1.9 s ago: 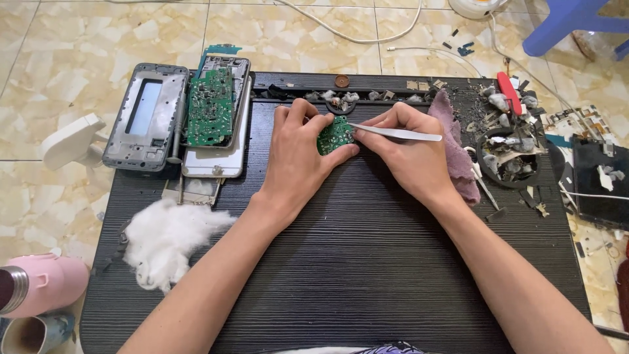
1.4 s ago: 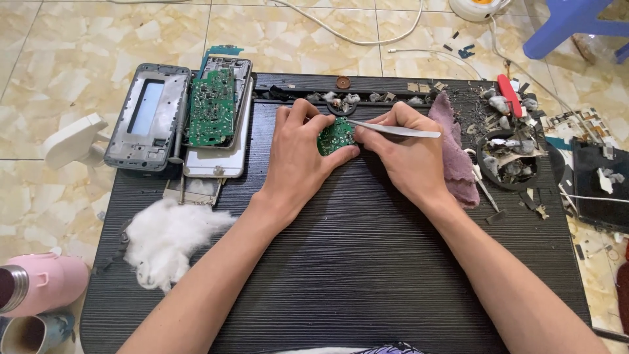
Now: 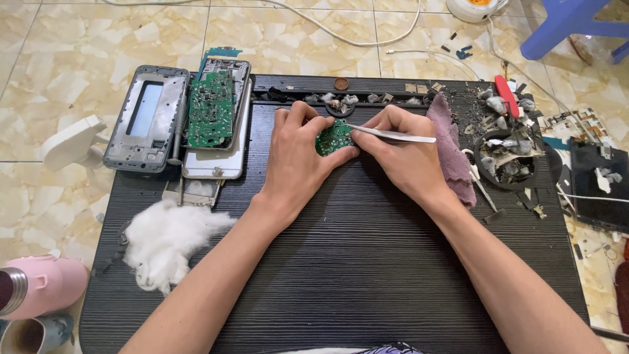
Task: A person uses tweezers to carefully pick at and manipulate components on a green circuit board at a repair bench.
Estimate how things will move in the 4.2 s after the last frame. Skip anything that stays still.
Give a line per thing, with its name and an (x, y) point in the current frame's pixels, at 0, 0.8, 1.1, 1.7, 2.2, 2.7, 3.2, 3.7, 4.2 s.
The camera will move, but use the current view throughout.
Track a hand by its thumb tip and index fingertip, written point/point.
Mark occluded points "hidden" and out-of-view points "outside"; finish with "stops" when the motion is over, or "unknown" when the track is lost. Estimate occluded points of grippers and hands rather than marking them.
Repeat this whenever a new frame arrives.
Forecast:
metal tweezers: (390, 135) (393, 123) (393, 124) (393, 124) (393, 127) (395, 124) (396, 121) (395, 114) (393, 106)
right hand: (359, 136)/(369, 141) (359, 130)/(371, 137) (359, 130)/(368, 136) (360, 128)/(369, 137) (360, 130)/(369, 138) (356, 130)/(367, 129) (355, 133)/(367, 127) (355, 131)/(365, 124) (355, 123)/(371, 123)

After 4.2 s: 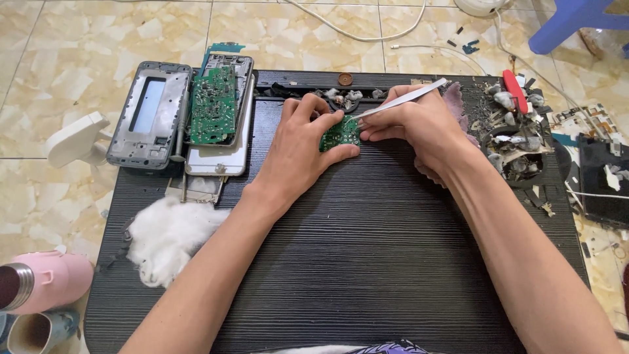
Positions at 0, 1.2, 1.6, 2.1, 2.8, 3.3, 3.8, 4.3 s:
metal tweezers: (399, 100) (398, 98) (401, 99) (398, 105) (404, 103) (401, 129) (410, 114) (406, 114)
right hand: (360, 118)/(377, 118) (362, 116)/(378, 116) (363, 113)/(380, 114) (358, 113)/(371, 116) (364, 109)/(379, 114) (362, 133)/(365, 123) (372, 134)/(373, 123) (368, 131)/(372, 122)

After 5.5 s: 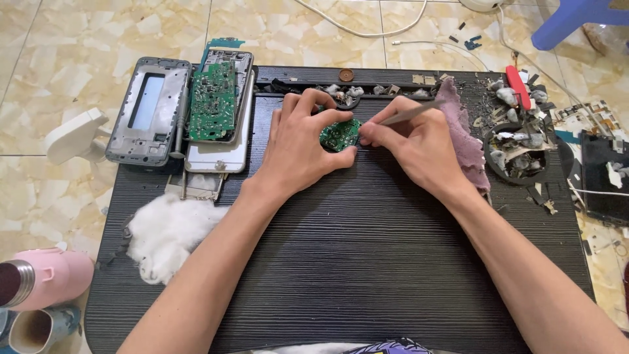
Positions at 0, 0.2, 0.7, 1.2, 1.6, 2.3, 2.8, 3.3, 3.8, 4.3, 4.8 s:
metal tweezers: (400, 117) (404, 129) (405, 103) (403, 103) (402, 103) (398, 103) stops

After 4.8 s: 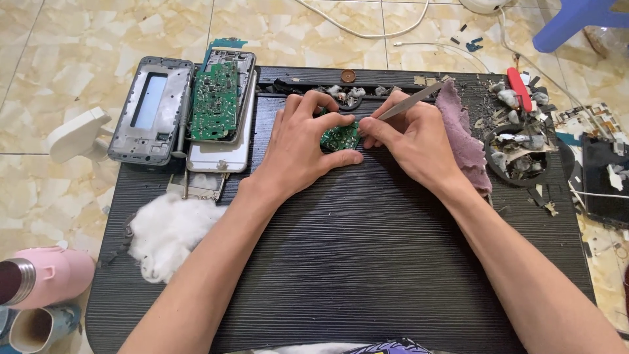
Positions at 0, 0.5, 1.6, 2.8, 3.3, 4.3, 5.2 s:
metal tweezers: (400, 107) (397, 103) (401, 109) (403, 111) (410, 104) (406, 90) (411, 128)
right hand: (361, 122)/(366, 124) (360, 122)/(365, 124) (361, 129)/(364, 131) (362, 129)/(364, 129) (367, 115)/(372, 117) (366, 93)/(369, 81) (370, 131)/(384, 127)

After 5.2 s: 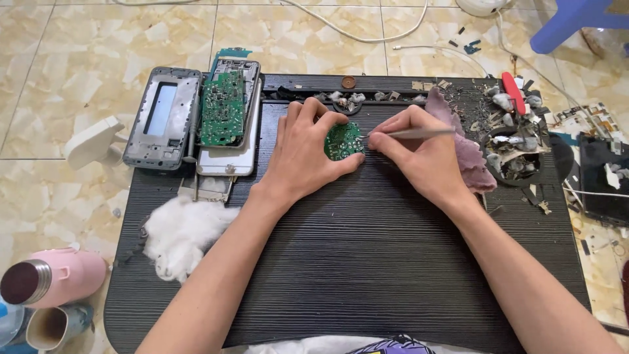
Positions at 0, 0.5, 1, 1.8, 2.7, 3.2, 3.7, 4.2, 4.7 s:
metal tweezers: (409, 134) (394, 151) (392, 158) (387, 149) (397, 147) (405, 129) (394, 144) (404, 141) (404, 145)
right hand: (371, 137)/(384, 133) (369, 144)/(380, 147) (365, 144)/(372, 153) (365, 145)/(375, 148) (365, 143)/(373, 147) (369, 131)/(380, 138) (367, 141)/(376, 145) (367, 142)/(377, 139) (366, 145)/(375, 144)

